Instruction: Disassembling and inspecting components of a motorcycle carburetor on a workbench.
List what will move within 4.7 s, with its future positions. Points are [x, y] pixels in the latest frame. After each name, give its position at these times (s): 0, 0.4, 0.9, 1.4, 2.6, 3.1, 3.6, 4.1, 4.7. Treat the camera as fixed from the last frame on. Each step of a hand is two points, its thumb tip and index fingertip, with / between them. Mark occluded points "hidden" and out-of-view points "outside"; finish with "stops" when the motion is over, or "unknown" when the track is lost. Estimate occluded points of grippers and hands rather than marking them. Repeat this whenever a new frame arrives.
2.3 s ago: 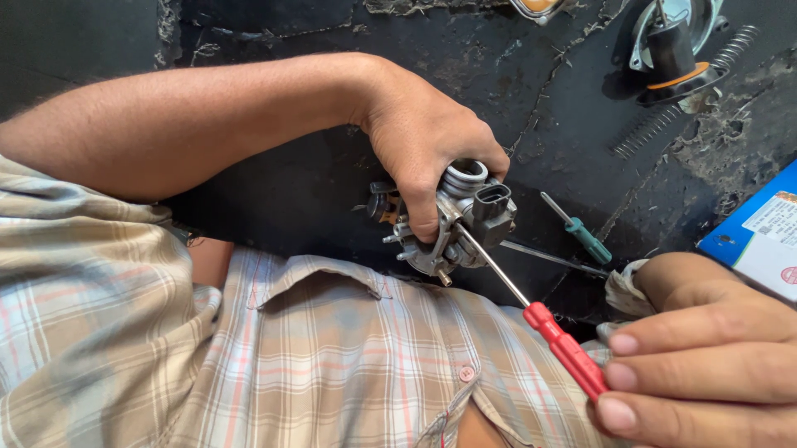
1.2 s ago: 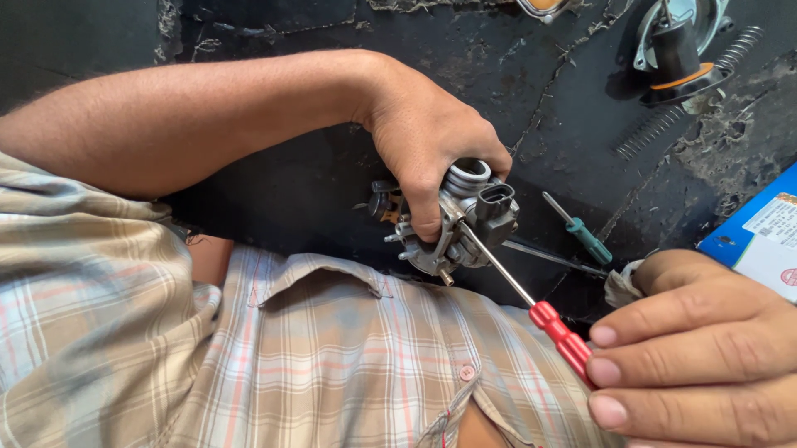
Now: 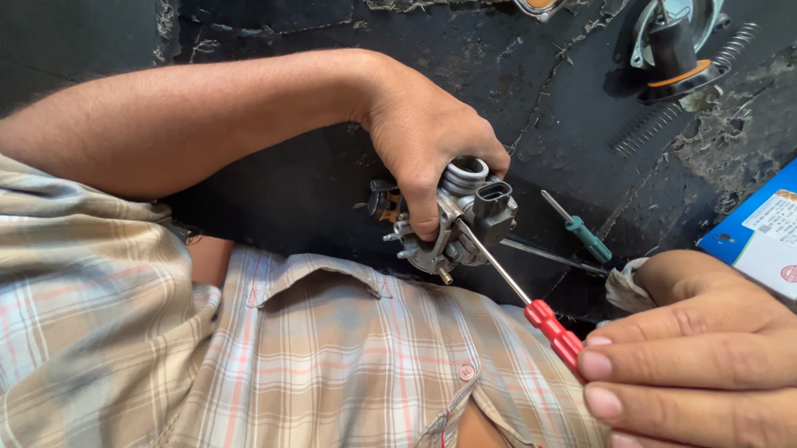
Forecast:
metal carburetor body: [453, 224] [451, 223] [453, 220] [477, 211] [462, 231] stops
red-handled screwdriver: [539, 314] [542, 311] [560, 293] [660, 237] [674, 251] [662, 255] [657, 255] [657, 242] [667, 248]
left hand: [418, 237]/[470, 203] [416, 236]/[467, 202] [418, 235]/[464, 197] [486, 217]/[458, 225] [465, 229]/[440, 231] [467, 230]/[446, 234] [468, 233]/[448, 235] stops
right hand: [625, 376]/[634, 385] [646, 335]/[650, 345] [664, 331]/[648, 308] [649, 276]/[672, 220] [639, 275]/[679, 274] [651, 311]/[670, 281] [655, 314]/[671, 284] [641, 281]/[670, 254] [652, 294]/[681, 269]

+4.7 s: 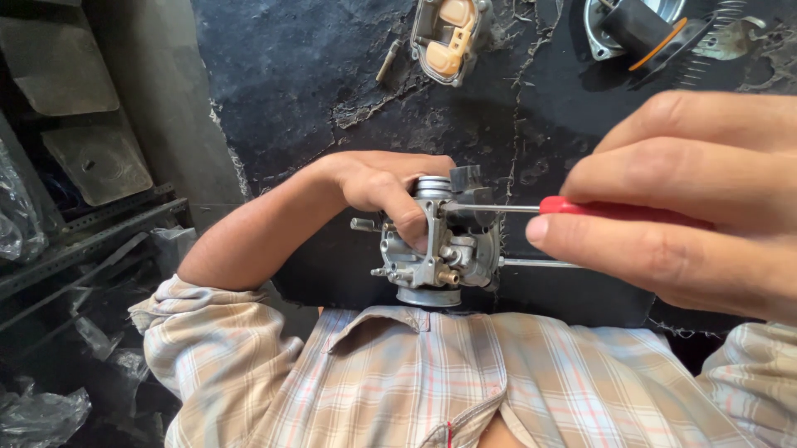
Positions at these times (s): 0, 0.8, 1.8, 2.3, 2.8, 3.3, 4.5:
right hand: [596, 258]/[533, 232] [564, 221]/[552, 213] [562, 241]/[547, 204] [604, 265]/[540, 237] [608, 277]/[538, 244] [599, 274]/[531, 236] [600, 270]/[539, 234]

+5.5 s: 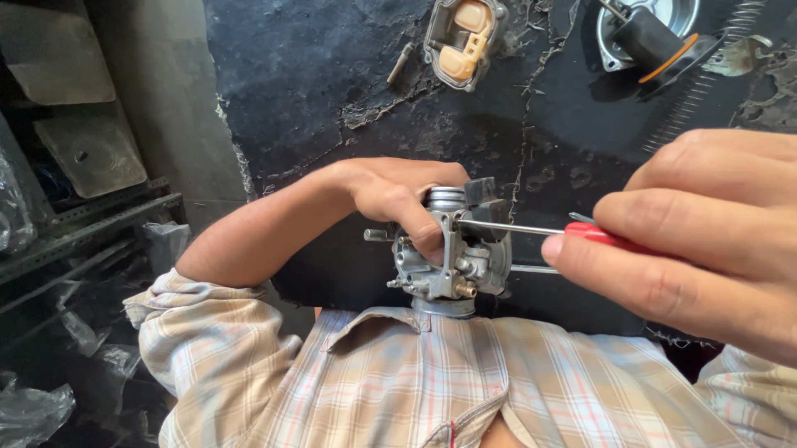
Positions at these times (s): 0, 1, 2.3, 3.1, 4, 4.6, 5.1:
metal carburetor body: [450, 254] [447, 256] [446, 254] [446, 250] [486, 232] stops
red-handled screwdriver: [578, 233] [576, 234] [558, 229] [555, 222] [581, 274] [579, 286] [571, 286]
left hand: [432, 257]/[449, 258] [430, 261]/[448, 262] [430, 258]/[447, 257] [429, 254]/[446, 254] [456, 248]/[494, 226] [466, 253]/[499, 224] [464, 251]/[500, 223]
right hand: [620, 290]/[555, 246] [622, 296]/[552, 252] [603, 280]/[565, 230] [607, 269]/[561, 226] [608, 307]/[577, 268] [590, 301]/[561, 283] [583, 292]/[553, 277]

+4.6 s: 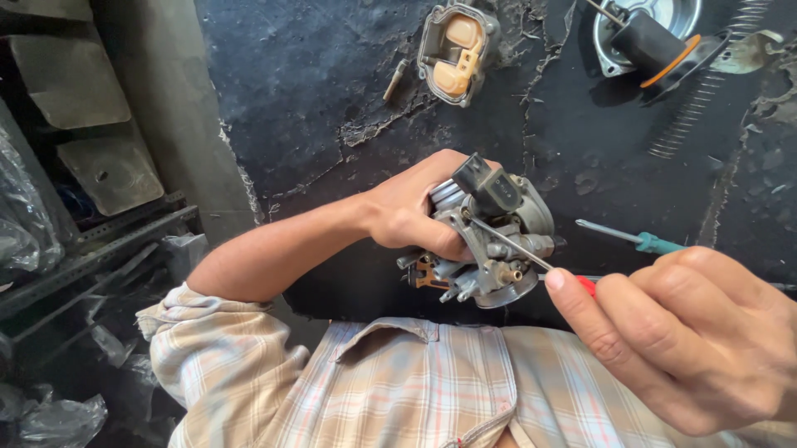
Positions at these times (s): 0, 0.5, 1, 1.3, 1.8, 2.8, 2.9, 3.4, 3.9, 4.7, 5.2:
metal carburetor body: [492, 234] [490, 234] [494, 233] [495, 228] [493, 228] [484, 227] [482, 227] [481, 227] [479, 233] [444, 217] [458, 200]
red-handled screwdriver: [579, 284] [572, 284] [577, 292] [578, 294] [620, 275] [525, 192] stops
small brass screw: hidden hidden hidden hidden [576, 97] [576, 97] [576, 97] [568, 174] [581, 183] [539, 120] [542, 130]
left hand: [465, 255]/[499, 226] [463, 254]/[499, 224] [466, 256]/[494, 223] [466, 247]/[503, 214] [471, 250]/[502, 217] [463, 248]/[467, 205] [463, 248]/[467, 206] [459, 249]/[463, 203] [455, 252]/[464, 203] [430, 241]/[440, 185] [439, 228]/[444, 169]
right hand: [591, 298]/[558, 281] [583, 290]/[551, 276] [579, 304]/[550, 284] [580, 293]/[556, 284] [647, 280]/[600, 280] [623, 120]/[603, 103] [610, 115]/[587, 93] [576, 166]/[580, 158] [600, 189]/[615, 169] [555, 135]/[533, 117] [559, 122]/[559, 116]

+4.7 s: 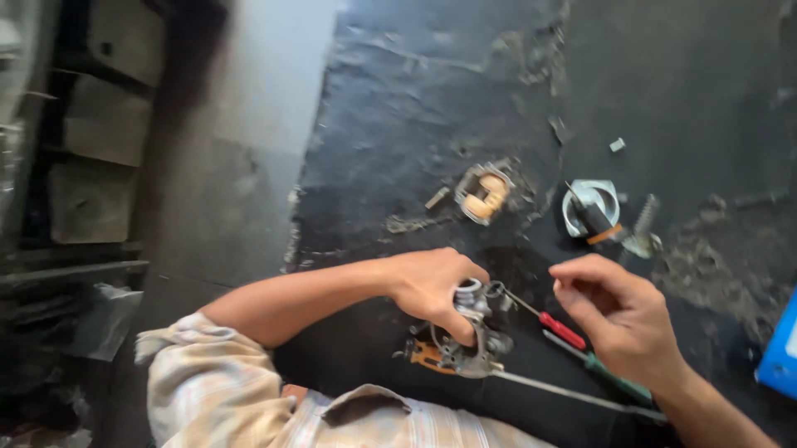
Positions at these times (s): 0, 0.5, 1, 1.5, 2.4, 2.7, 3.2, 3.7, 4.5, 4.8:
metal carburetor body: [474, 330] [484, 321] [476, 319] [485, 316] [491, 311] [482, 312] [471, 311] stops
small brass screw: [557, 283] [550, 291] [533, 289] [528, 273] hidden hidden hidden hidden hidden hidden
left hand: [466, 343]/[471, 306] [470, 337]/[473, 296] [461, 340]/[471, 298] [467, 338]/[478, 293] [468, 331]/[489, 284] [456, 331]/[489, 288] [444, 335]/[484, 289] [437, 339]/[485, 295] stops
right hand: [563, 296]/[552, 279] [562, 289]/[562, 285] [544, 285]/[548, 286] [538, 281]/[538, 270] [615, 237]/[610, 227] [631, 206]/[620, 197] [495, 209]/[495, 196] [481, 200]/[467, 185] [476, 207]/[469, 191] [480, 200]/[478, 185]

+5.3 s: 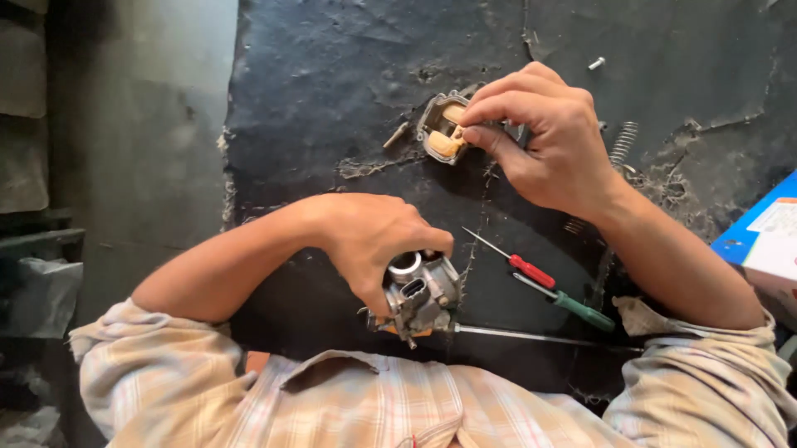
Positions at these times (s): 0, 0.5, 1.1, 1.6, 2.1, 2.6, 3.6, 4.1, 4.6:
metal carburetor body: [420, 294] [428, 297] [436, 184] [423, 164] [415, 155] [396, 136] [420, 141] [436, 137] [431, 141]
red-handled screwdriver: [519, 263] [519, 263] [519, 263] [506, 259] [576, 243] [633, 175] [533, 241] [545, 226] [526, 212]
left hand: [386, 317]/[435, 268] [392, 316]/[434, 269] [411, 229]/[449, 158] [406, 209]/[427, 147] [403, 195]/[427, 147] [360, 134]/[428, 146] [355, 120]/[446, 142] [365, 123]/[450, 139] [367, 133]/[455, 152]
right hand: [470, 134]/[471, 121] [478, 132]/[476, 117] [540, 209]/[548, 192] [505, 272]/[523, 259] [594, 214]/[580, 207] [669, 185]/[654, 171] [539, 237]/[555, 231] [550, 228]/[562, 215] [549, 224]/[561, 214]

